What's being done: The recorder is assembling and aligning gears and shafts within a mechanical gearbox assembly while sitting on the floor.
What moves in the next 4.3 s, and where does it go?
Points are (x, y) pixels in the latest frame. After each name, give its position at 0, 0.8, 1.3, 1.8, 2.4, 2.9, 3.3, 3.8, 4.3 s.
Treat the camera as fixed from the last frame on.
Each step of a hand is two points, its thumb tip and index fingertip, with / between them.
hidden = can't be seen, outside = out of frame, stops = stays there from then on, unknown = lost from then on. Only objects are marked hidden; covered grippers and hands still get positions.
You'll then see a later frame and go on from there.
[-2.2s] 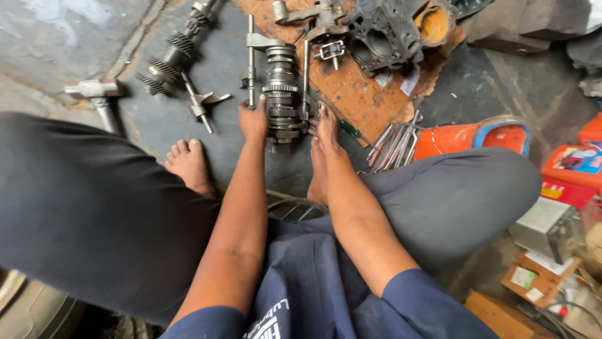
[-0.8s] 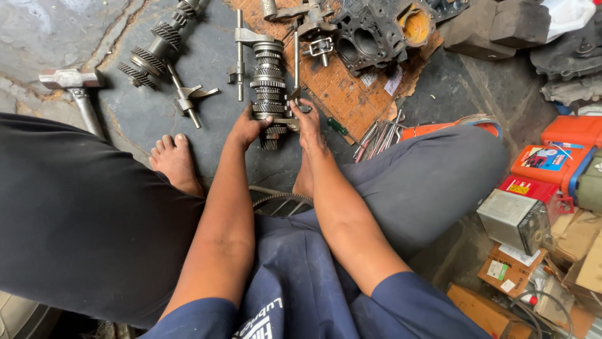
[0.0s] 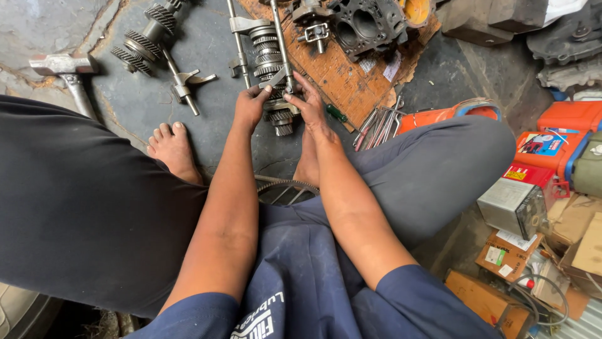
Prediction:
long shift rail with brass fork: (285, 61) (291, 60) (292, 63) (296, 63) (298, 62) (305, 64) (305, 63) (306, 66) (306, 71)
shift rail with steel fork and notched lug: (239, 45) (239, 39) (246, 45) (270, 42) (273, 45) (281, 47) (281, 43) (284, 45) (272, 50)
left hand: (269, 86)/(270, 88) (254, 57)/(237, 46) (256, 66)/(244, 50) (252, 47)/(265, 46) (241, 51)/(256, 51) (258, 57)/(270, 53) (264, 56)/(271, 52) (285, 59)/(277, 48) (275, 62)/(273, 61)
right hand: (284, 99)/(293, 72) (285, 97)/(290, 84) (286, 95)/(290, 86) (285, 97)/(294, 80) (285, 95)/(301, 79) (290, 97)/(302, 77) (290, 96)/(302, 77) (291, 101)/(306, 79) (294, 100)/(301, 83)

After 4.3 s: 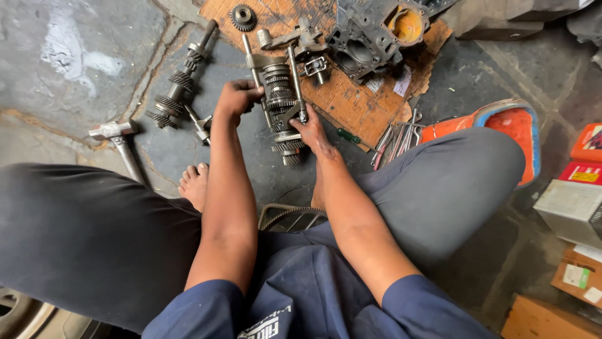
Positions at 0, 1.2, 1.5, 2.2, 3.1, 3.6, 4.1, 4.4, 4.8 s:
shift rail with steel fork and notched lug: (257, 81) (279, 124) (278, 125) (238, 88) (249, 99) (257, 104) (227, 85) (242, 81) (256, 73)
left hand: (263, 90)/(261, 90) (273, 132)/(279, 127) (270, 119)/(277, 121) (232, 95)/(243, 85) (258, 107)/(243, 91) (256, 99)/(257, 87) (240, 100)/(235, 103) (256, 107)/(253, 105) (274, 107)/(288, 97)
right hand: (290, 120)/(295, 104) (287, 116)/(297, 100) (288, 116)/(295, 99) (288, 112)/(294, 96) stops

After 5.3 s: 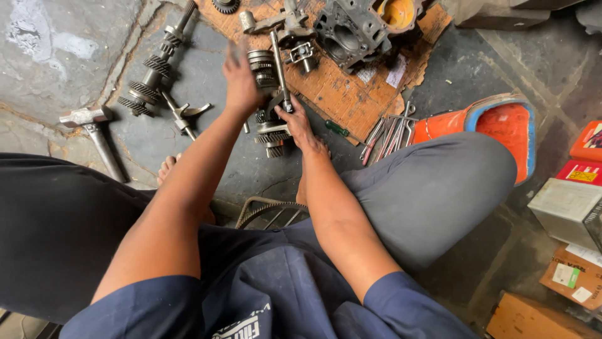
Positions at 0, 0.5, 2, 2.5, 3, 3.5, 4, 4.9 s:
long shift rail with brass fork: (282, 80) (279, 79) (280, 85) (280, 88) (298, 84) (299, 89) (292, 93) (295, 88)
shift rail with steel fork and notched lug: (243, 96) (230, 95) (248, 107) (247, 113) (252, 114) (251, 116) (254, 113) (262, 110)
left hand: (271, 91)/(242, 35) (242, 105)/(231, 103) (250, 107)/(252, 107) (230, 106)/(234, 100) (244, 104)/(256, 112) (248, 108)/(256, 112) (254, 109)/(253, 116) (263, 103)/(256, 108)
right hand: (275, 108)/(279, 89) (271, 107)/(276, 86) (272, 110)/(278, 94) (274, 115)/(279, 101) (294, 113)/(296, 96) (294, 118)/(299, 101) (284, 119)/(290, 102) (286, 114)/(297, 100)

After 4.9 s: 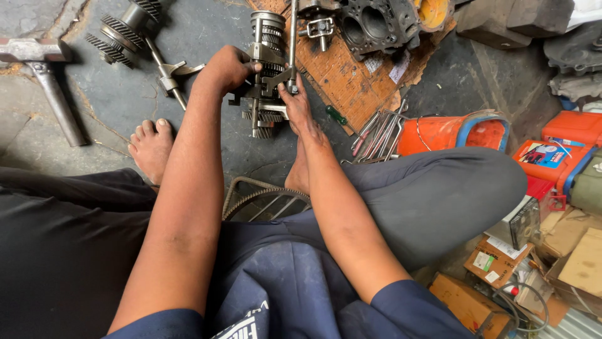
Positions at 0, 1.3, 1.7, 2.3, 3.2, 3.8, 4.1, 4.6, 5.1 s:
long shift rail with brass fork: (293, 57) (290, 59) (290, 61) (291, 59) (290, 62) (295, 65) (286, 63) (290, 58) (305, 67)
shift rail with steel fork and notched lug: (257, 77) (255, 73) (256, 74) (242, 73) (244, 111) (213, 114) (199, 117) (211, 88) (226, 75)
left hand: (261, 69)/(250, 73) (261, 41)/(260, 42) (266, 41)/(263, 47) (249, 84)/(238, 62) (241, 129)/(243, 97) (218, 106)/(208, 100) (198, 107)/(198, 118) (217, 85)/(217, 90) (244, 80)/(229, 84)
right hand: (280, 85)/(292, 70) (277, 84)/(287, 66) (277, 84)/(287, 65) (278, 83)/(287, 66) (277, 76)/(292, 61) (282, 75)/(292, 58) (272, 74)/(287, 58) (280, 69)/(291, 61) (301, 70)/(296, 64)

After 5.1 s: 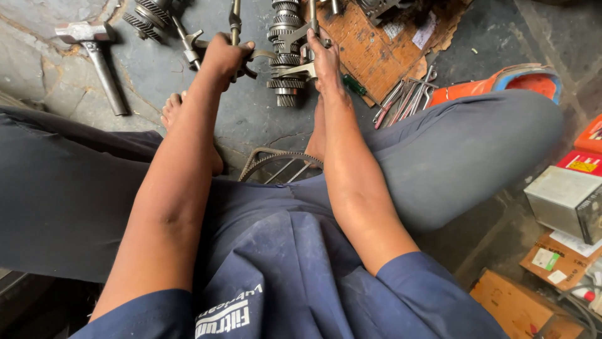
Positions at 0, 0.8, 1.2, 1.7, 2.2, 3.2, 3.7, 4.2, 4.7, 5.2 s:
long shift rail with brass fork: (314, 28) (349, 45) (348, 53) (336, 54) (340, 50) (340, 51) (337, 47) (334, 43) (331, 38) (327, 20)
shift rail with steel fork and notched lug: (235, 40) (262, 49) (269, 54) (275, 57) (300, 55) (299, 53) (261, 55) (272, 50) (274, 50) (276, 45)
left hand: (252, 43)/(239, 50) (282, 57)/(260, 48) (289, 58)/(266, 47) (290, 64)/(268, 46) (307, 63)/(291, 42) (307, 56)/(293, 46) (273, 51)/(275, 42) (283, 53)/(279, 44) (280, 57)/(274, 47) (280, 62)/(272, 49)
right hand: (310, 30)/(306, 27) (344, 45)/(342, 44) (345, 53)/(344, 52) (329, 53)/(335, 47) (331, 51)/(346, 39) (332, 55)/(348, 39) unknown

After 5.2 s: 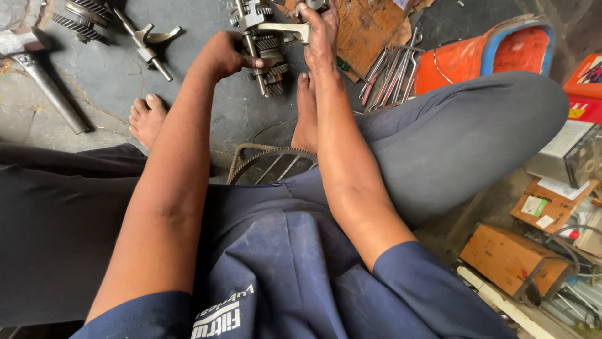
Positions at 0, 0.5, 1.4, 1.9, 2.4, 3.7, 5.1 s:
main gear shaft with synchronizer rings: (265, 44) (265, 44) (265, 44) (265, 44) (265, 44) (220, 41) (246, 32)
long shift rail with brass fork: (306, 17) (295, 13) outside outside outside (169, 66) (219, 60)
shift rail with steel fork and notched lug: (252, 45) (252, 46) (251, 42) (195, 65) (195, 65) (195, 65) (257, 20)
left hand: (260, 68)/(249, 53) (261, 72)/(243, 46) (243, 43)/(245, 34) outside/(168, 0) outside (176, 56)/(177, 58) (223, 31)/(227, 38)
right hand: (300, 7)/outside (290, 2)/outside outside unknown

